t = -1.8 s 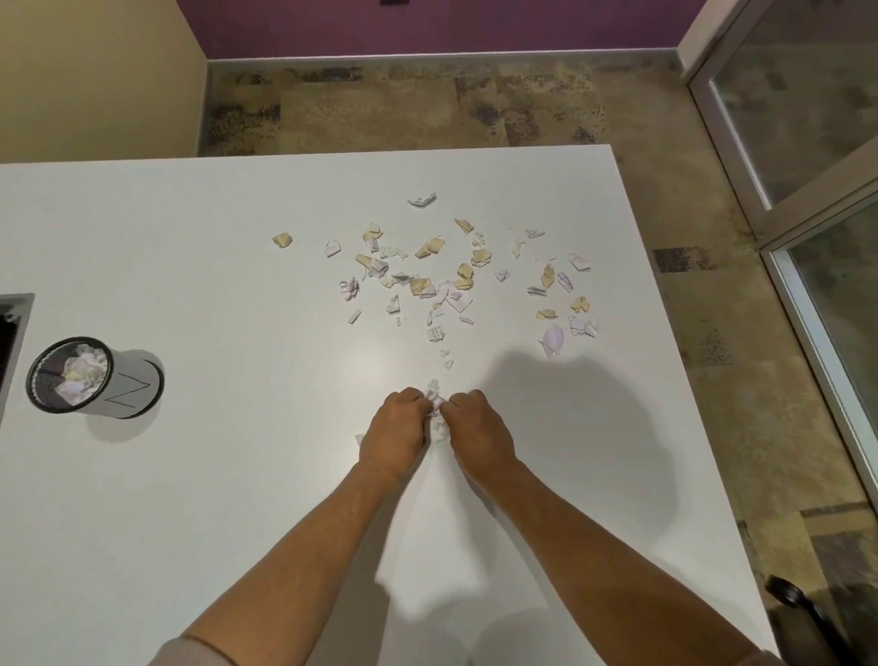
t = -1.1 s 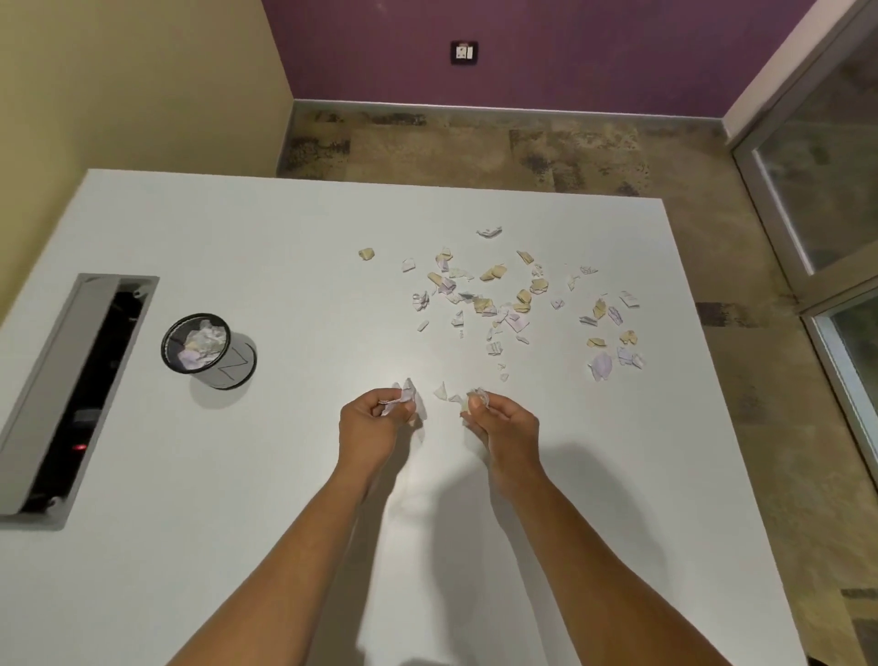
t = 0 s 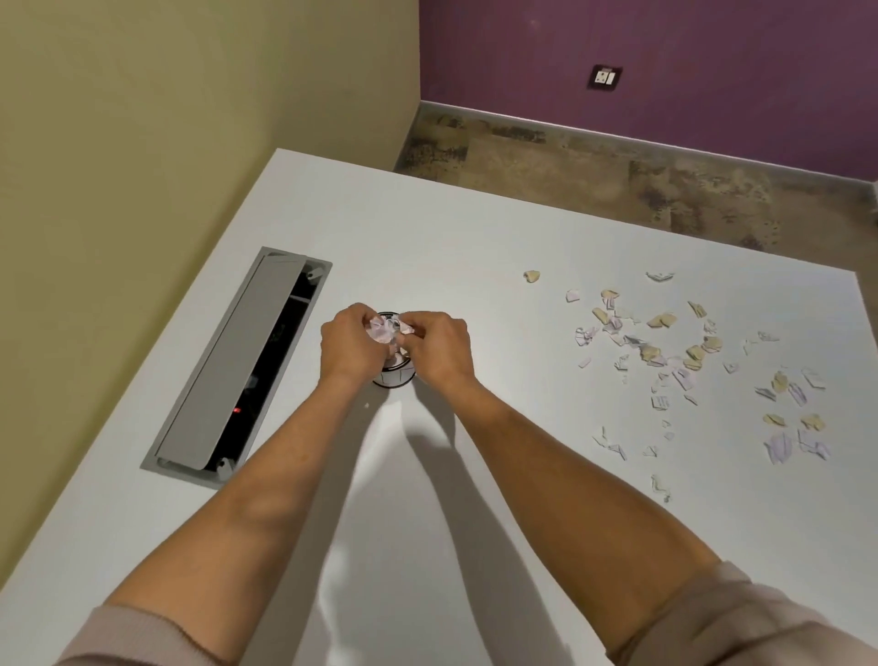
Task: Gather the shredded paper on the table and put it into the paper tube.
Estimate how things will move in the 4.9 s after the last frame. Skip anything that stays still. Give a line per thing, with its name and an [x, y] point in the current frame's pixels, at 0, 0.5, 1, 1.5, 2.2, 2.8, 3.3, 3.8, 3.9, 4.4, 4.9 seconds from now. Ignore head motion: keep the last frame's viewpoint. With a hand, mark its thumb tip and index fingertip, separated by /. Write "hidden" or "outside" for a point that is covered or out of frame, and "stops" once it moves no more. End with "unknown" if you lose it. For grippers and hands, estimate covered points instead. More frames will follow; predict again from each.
handful of white and lilac paper scraps: [387, 331] [405, 344] [404, 347] [403, 349] [394, 347] [387, 344] stops
left hand: [391, 351]/[382, 331] [401, 348]/[405, 344] [393, 345]/[397, 348] [387, 346]/[398, 340] [389, 351]/[389, 357] [358, 327]/[362, 318] [360, 328]/[367, 322] [357, 325]/[358, 322] [353, 324]/[352, 321] [503, 427]/[504, 417] [605, 487]/[565, 441]
right hand: [404, 339]/[399, 328] [421, 349]/[416, 347] [424, 357]/[415, 326] [425, 362]/[414, 329] [422, 356]/[414, 331] [423, 331]/[416, 320] [436, 343]/[427, 346] [414, 316]/[401, 306] [436, 319]/[419, 303] [600, 444]/[594, 424] [730, 514]/[763, 498]

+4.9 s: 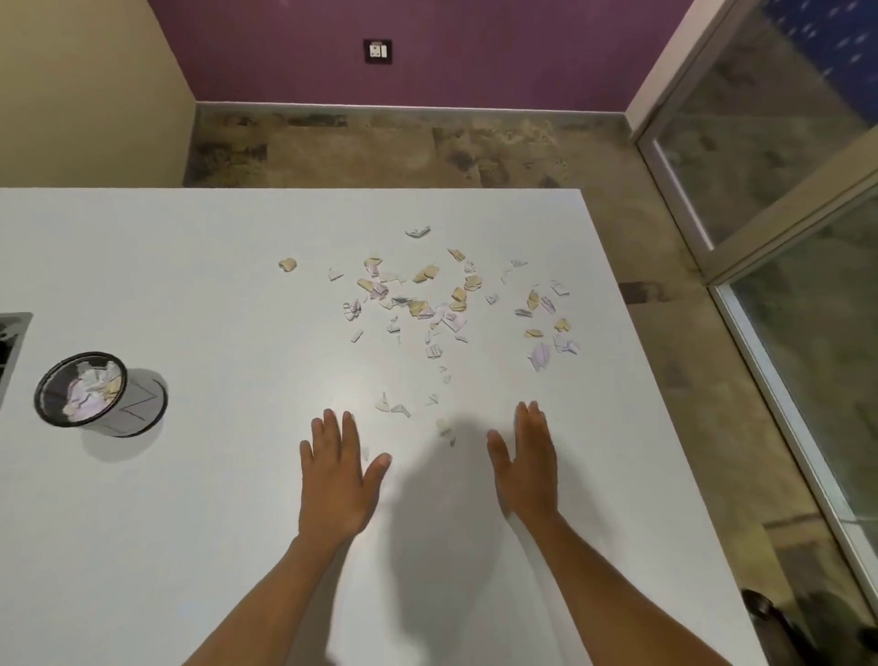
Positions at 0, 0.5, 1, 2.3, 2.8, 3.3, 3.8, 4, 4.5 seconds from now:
bunch of lilac and white paper scraps: [425, 313] [425, 313] [425, 313] [450, 382] [450, 381] [445, 396] [452, 376] [421, 384] [256, 383]
left hand: [378, 451]/[344, 420] [434, 407]/[396, 379] [381, 324]/[353, 308] [436, 388]/[445, 362] [451, 408]/[449, 371] [425, 400]/[436, 403] [407, 383]/[399, 369] [364, 383]/[352, 370] [152, 383]/[128, 372]
right hand: [494, 431]/[524, 406] [451, 408]/[481, 382] [540, 350]/[573, 334] [482, 374]/[471, 364] [448, 397]/[457, 359] [471, 393]/[461, 400] [444, 383]/[443, 388] [411, 391]/[411, 389] [236, 399]/[241, 395]

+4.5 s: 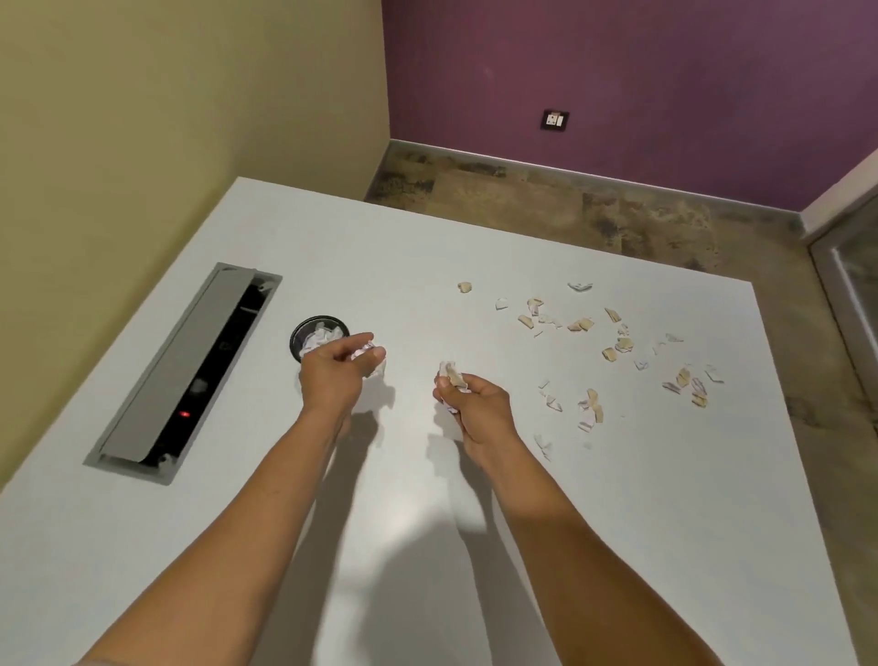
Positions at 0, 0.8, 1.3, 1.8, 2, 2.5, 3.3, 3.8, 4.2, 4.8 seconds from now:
bunch of lilac and white paper scraps: [449, 376] [319, 329] [330, 342] [344, 350] [339, 349] [329, 345] [311, 340] stops
left hand: [383, 353]/[373, 340] [302, 334]/[307, 309] [316, 340]/[323, 331] [328, 344]/[330, 352] [332, 346]/[329, 352] [322, 329]/[331, 329] [498, 413]/[496, 390] stops
right hand: [436, 384]/[440, 381] [326, 345]/[321, 337] [350, 335]/[340, 310] [358, 355]/[349, 328] [356, 352]/[346, 326] [379, 362]/[369, 345] [516, 466]/[523, 440] [538, 433]/[554, 403] [689, 474]/[733, 488] [601, 442]/[638, 428]

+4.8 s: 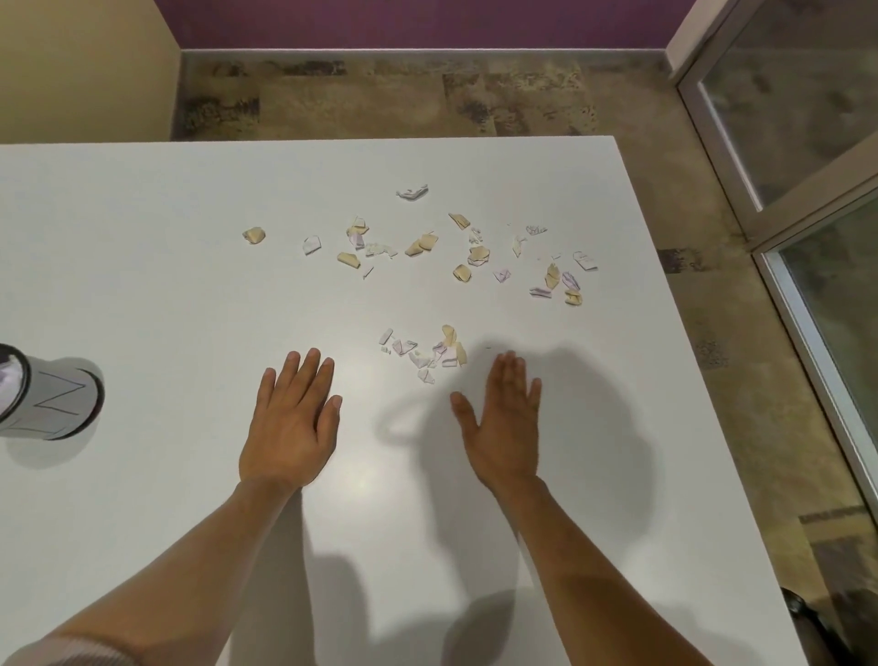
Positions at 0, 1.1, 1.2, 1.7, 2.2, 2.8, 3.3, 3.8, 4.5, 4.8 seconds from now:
bunch of tan and lilac paper scraps: [560, 286] [560, 286] [560, 286] [560, 286] [560, 286] [416, 364] [418, 361] [427, 373] [425, 385] [385, 384]
left hand: [330, 398]/[324, 362] [329, 396]/[321, 361] [329, 396]/[321, 361] [330, 396]/[320, 360] [329, 396]/[321, 361] [328, 397]/[322, 361] [405, 401]/[375, 315] [426, 412]/[416, 332] [398, 377]/[399, 394] [385, 385]/[395, 384]
right hand: [460, 393]/[507, 356] [542, 287]/[553, 276] [563, 277]/[576, 264] [470, 334]/[467, 304] [569, 264]/[599, 250] [427, 355]/[431, 318] [402, 395]/[436, 315] [420, 386]/[434, 326] [448, 387]/[438, 390] [428, 389]/[425, 385]

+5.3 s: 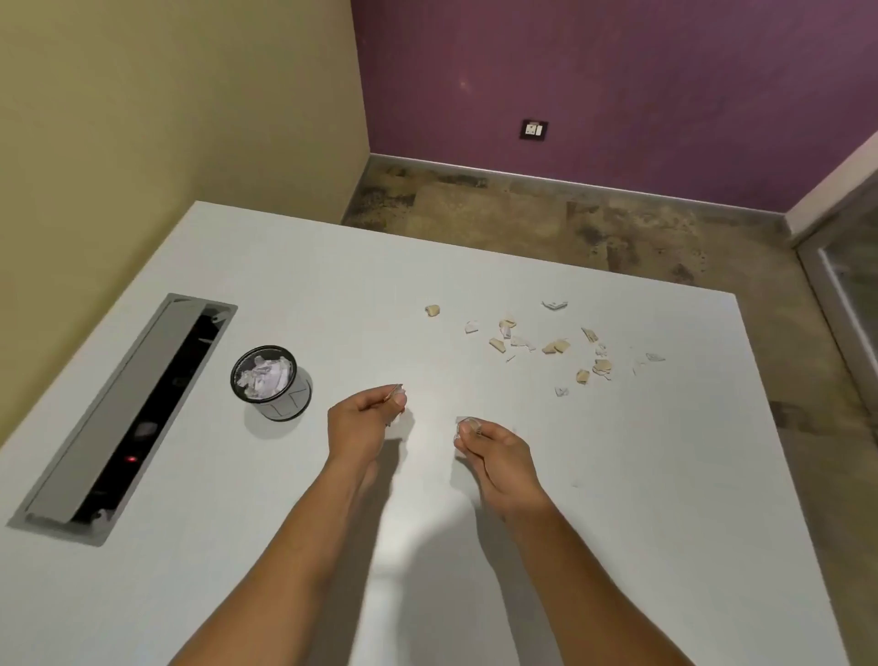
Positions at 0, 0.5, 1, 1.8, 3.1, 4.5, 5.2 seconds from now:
bunch of tan and lilac paper scraps: [399, 398] [255, 366] [264, 372] [286, 372] [262, 375] stops
pile of tan and white paper scraps: [554, 347] [554, 347] [554, 347] [554, 347] [554, 347] [553, 347] [560, 377]
left hand: [404, 400]/[400, 390] [259, 360]/[252, 358] [228, 371]/[245, 349] [265, 376]/[279, 371] [471, 454]/[458, 418] [512, 357]/[498, 328] [555, 400]/[558, 368]
right hand: [458, 432]/[456, 427] [298, 367]/[300, 364] [293, 363]/[277, 350] [459, 440]/[445, 433] [502, 436]/[528, 412] [612, 451]/[636, 431] [612, 452]/[635, 433]

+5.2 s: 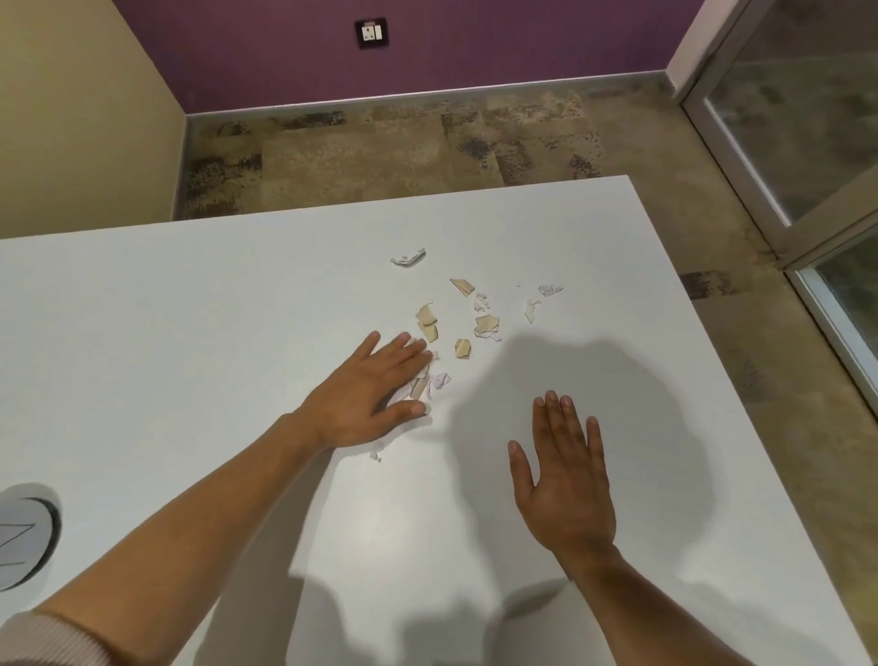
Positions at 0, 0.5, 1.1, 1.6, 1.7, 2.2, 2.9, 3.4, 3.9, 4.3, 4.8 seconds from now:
pile of tan and white paper scraps: [432, 360] [432, 364] [439, 357] [430, 368] [429, 370] [420, 380] [452, 391] [438, 406] [420, 424] [427, 425] [429, 426]
left hand: [424, 403]/[426, 348] [443, 275]/[426, 240] [454, 307]/[456, 282] [527, 325]/[514, 317] [544, 309]/[534, 281] [541, 351]/[512, 305] [521, 317]/[511, 280] [481, 408]/[489, 393] [399, 465]/[354, 385] [419, 486]/[390, 384] [432, 462]/[420, 402]
right hand: [518, 445]/[544, 402] [515, 444]/[543, 403] [516, 445]/[542, 404] [514, 445]/[541, 404] [514, 448]/[542, 405] [514, 447]/[542, 404] [515, 446]/[543, 403] [519, 446]/[545, 402] [519, 446]/[546, 403] [520, 445]/[545, 405] [423, 446]/[421, 390]

